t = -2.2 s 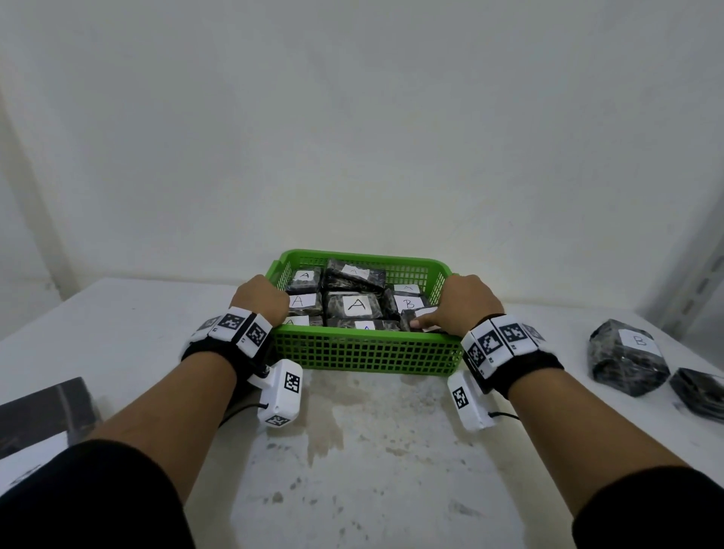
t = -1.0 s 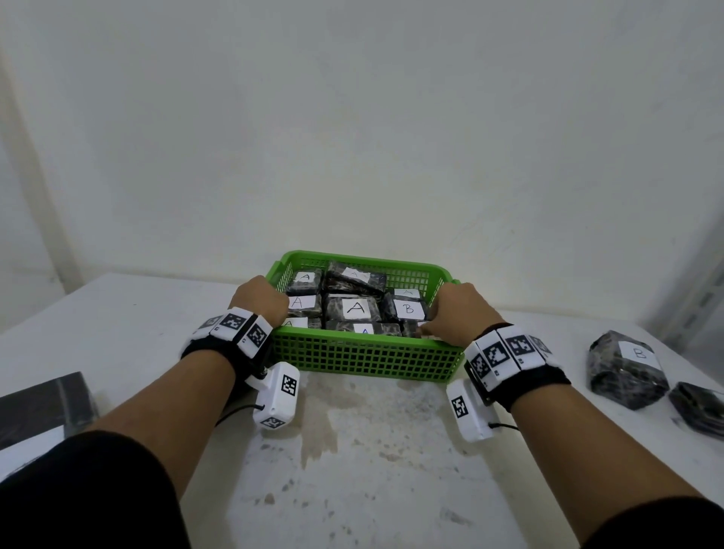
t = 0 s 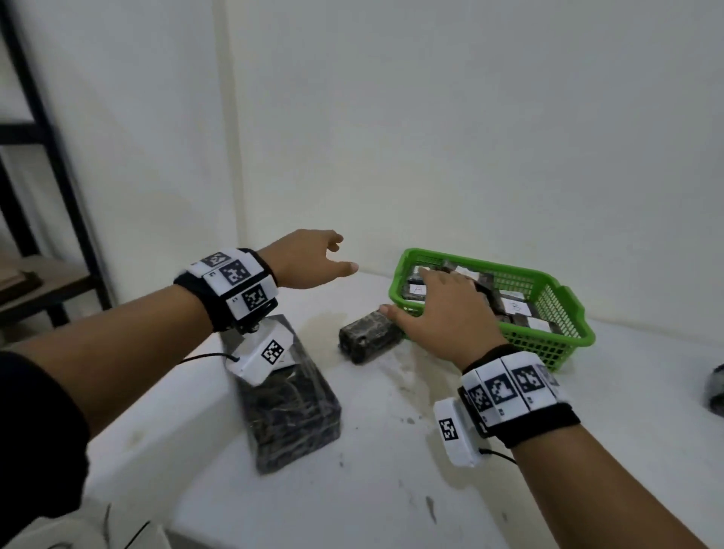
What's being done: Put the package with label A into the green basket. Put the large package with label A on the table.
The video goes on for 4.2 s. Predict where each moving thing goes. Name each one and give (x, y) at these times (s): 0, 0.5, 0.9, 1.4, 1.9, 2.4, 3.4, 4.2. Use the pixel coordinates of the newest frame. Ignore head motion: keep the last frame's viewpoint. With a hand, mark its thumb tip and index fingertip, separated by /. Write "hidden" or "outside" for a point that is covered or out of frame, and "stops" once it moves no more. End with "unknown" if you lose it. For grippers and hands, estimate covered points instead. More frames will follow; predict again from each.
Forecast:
large black wrapped package labeled A: (283, 396) (283, 396) (278, 385) (326, 359) (457, 316) (503, 301) (512, 313) (513, 313)
left hand: (356, 261)/(340, 234) (267, 334)/(267, 295) (268, 359)/(266, 315) (280, 368)/(290, 318) (420, 292)/(420, 296) (473, 282)/(470, 283) (477, 302)/(471, 287) (476, 325)/(458, 269)
right hand: (379, 303)/(422, 271) (233, 365)/(306, 320) (257, 424)/(302, 359) (355, 372)/(375, 330) (494, 324)/(492, 319) (552, 313)/(544, 304) (554, 340)/(551, 311) (571, 340)/(590, 288)

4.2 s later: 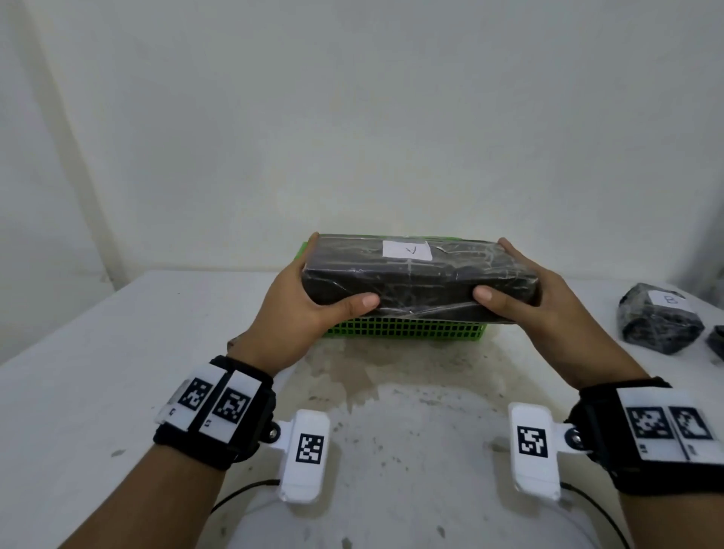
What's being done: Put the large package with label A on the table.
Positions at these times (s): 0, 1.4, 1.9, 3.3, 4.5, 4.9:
large black wrapped package labeled A: (416, 278) (411, 298) (414, 295) (426, 294) (424, 286) (426, 301)
left hand: (371, 300)/(346, 238) (366, 276)/(360, 261) (356, 267)/(358, 259) (371, 279)/(370, 264) (374, 293)/(344, 226) (370, 258)/(363, 248)
right hand: (478, 294)/(492, 236) (449, 318)/(456, 266) (459, 306)/(463, 262) (477, 288)/(460, 279) (495, 297)/(485, 244) (477, 271)/(468, 276)

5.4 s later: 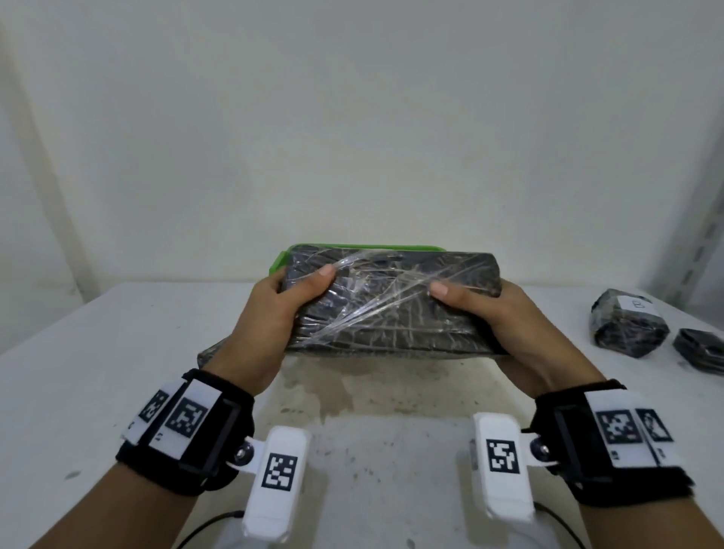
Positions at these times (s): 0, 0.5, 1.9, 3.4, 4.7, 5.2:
large black wrapped package labeled A: (391, 302) (401, 302) (385, 274) (398, 275) (430, 258) (416, 271)
left hand: (327, 271)/(337, 271) (352, 288)/(346, 270) (386, 310)/(350, 245) (394, 317)/(366, 253) (380, 327)/(379, 237) (387, 252)/(411, 262)
right hand: (436, 297)/(427, 280) (446, 286)/(440, 277) (378, 348)/(395, 257) (397, 317)/(408, 247) (534, 217)/(424, 258) (486, 253)/(414, 261)

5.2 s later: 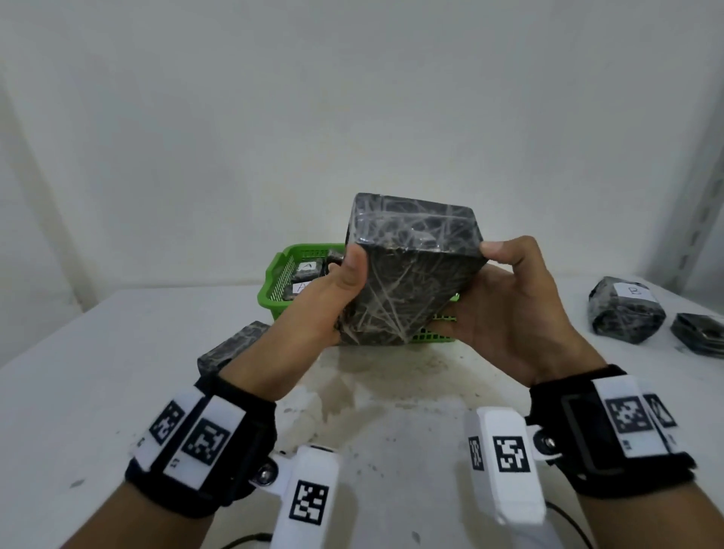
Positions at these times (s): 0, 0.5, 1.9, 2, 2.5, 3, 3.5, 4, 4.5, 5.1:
large black wrapped package labeled A: (409, 266) (411, 253) (395, 284) (394, 284) (396, 282) (399, 278) (396, 279) (422, 298) (423, 274) (473, 291)
left hand: (379, 248)/(405, 257) (377, 231)/(398, 248) (387, 315)/(375, 259) (380, 306)/(376, 256) (390, 315)/(367, 247) (397, 327)/(355, 242) (399, 334)/(348, 238) (401, 354)/(397, 254) (374, 259)/(402, 266) (420, 257)/(414, 284)
right hand: (478, 245)/(409, 256) (465, 234)/(419, 228) (401, 306)/(398, 253) (398, 319)/(397, 254) (397, 315)/(410, 239) (417, 317)/(422, 235) (412, 296)/(418, 233) (439, 257)/(411, 262) (440, 257)/(426, 257) (534, 282)/(515, 290)

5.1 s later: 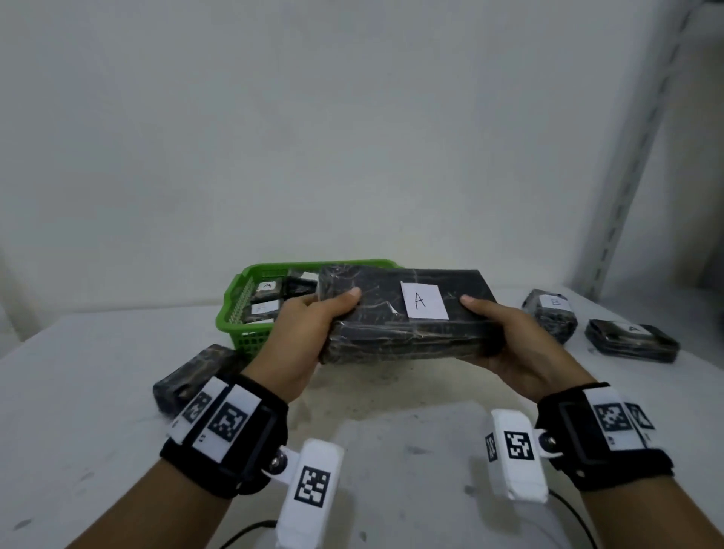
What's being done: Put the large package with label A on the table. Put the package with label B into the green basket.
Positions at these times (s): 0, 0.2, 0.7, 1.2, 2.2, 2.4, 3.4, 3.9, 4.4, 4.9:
large black wrapped package labeled A: (409, 314) (464, 334) (578, 369) (573, 375) (588, 357) stops
small black wrapped package labeled A: (195, 379) (195, 379) (195, 379) (195, 379) (195, 379) (200, 377) (225, 369) (293, 315) (320, 323) (318, 332)
left hand: (364, 285)/(362, 307) (428, 285)/(415, 323) (556, 324)/(535, 344) (562, 336)/(552, 340) (484, 314)/(449, 330) (402, 313)/(372, 318) (179, 389)/(158, 392) (240, 316)/(246, 306) (282, 323)/(290, 315) (281, 334)/(289, 324)
right hand: (464, 302)/(451, 308) (525, 308)/(513, 325) (661, 340)/(668, 365) (656, 346)/(665, 368) (544, 316)/(579, 288) (437, 327)/(467, 281) (212, 386)/(210, 352) (270, 313)/(271, 301) (322, 320)/(320, 313) (317, 337)/(317, 324)

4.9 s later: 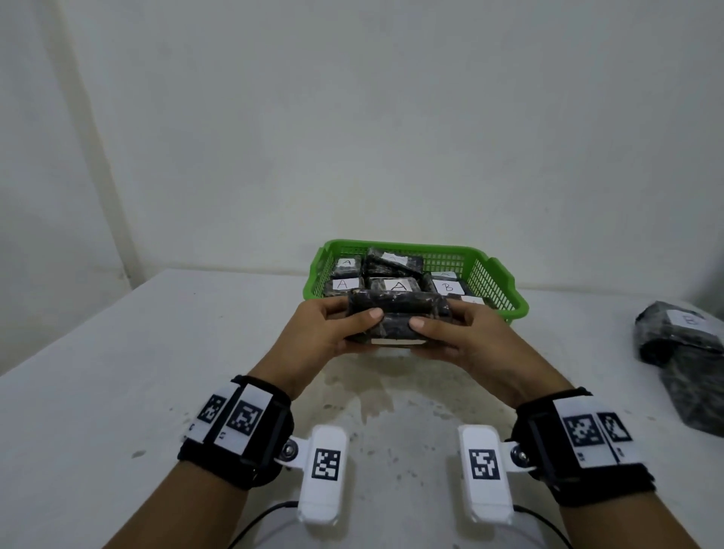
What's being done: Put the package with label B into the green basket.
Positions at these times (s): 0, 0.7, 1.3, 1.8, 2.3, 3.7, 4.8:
left hand: (378, 315)/(382, 306) (382, 323)/(382, 308) (378, 345)/(373, 286) (376, 314)/(376, 302) (375, 317)/(371, 297) (378, 329)/(383, 308) (370, 317)/(369, 301)
right hand: (416, 324)/(409, 309) (413, 325)/(411, 300) (422, 307)/(410, 299) (408, 315)/(410, 294) (411, 319)/(418, 292) stops

